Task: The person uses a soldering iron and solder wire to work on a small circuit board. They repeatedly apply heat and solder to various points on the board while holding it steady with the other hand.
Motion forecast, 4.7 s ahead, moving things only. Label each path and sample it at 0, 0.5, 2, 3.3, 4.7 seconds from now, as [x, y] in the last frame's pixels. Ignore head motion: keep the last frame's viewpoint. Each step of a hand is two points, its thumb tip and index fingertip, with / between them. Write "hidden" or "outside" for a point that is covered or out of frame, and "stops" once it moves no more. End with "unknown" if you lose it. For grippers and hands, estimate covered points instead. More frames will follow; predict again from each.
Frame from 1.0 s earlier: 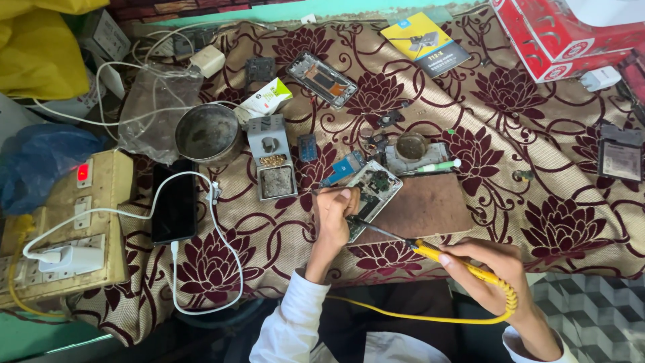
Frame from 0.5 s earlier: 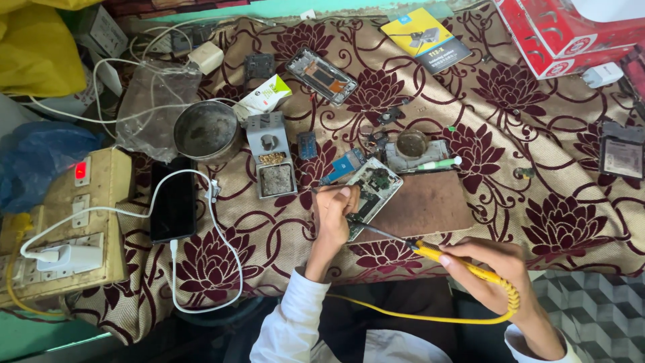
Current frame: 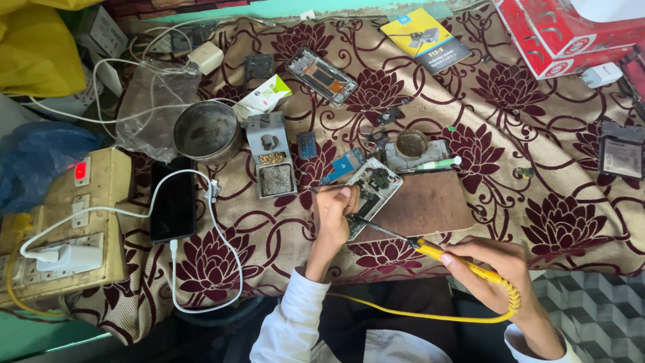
yellow soldering iron: [430, 250] [425, 252] [427, 252] [454, 221] [440, 233]
right hand: [448, 257]/[448, 249] [441, 269]/[439, 255] [447, 260]/[448, 256] [479, 226]/[474, 231] [461, 240]/[458, 236]

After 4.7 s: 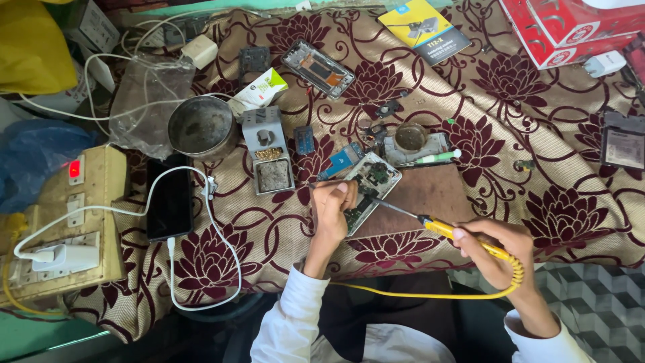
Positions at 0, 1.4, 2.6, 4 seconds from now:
yellow soldering iron: [438, 227] [434, 227] [404, 211] [414, 222]
right hand: [459, 233]/[457, 230] [453, 239]/[455, 230] [410, 223]/[420, 221] [423, 235]/[428, 233]

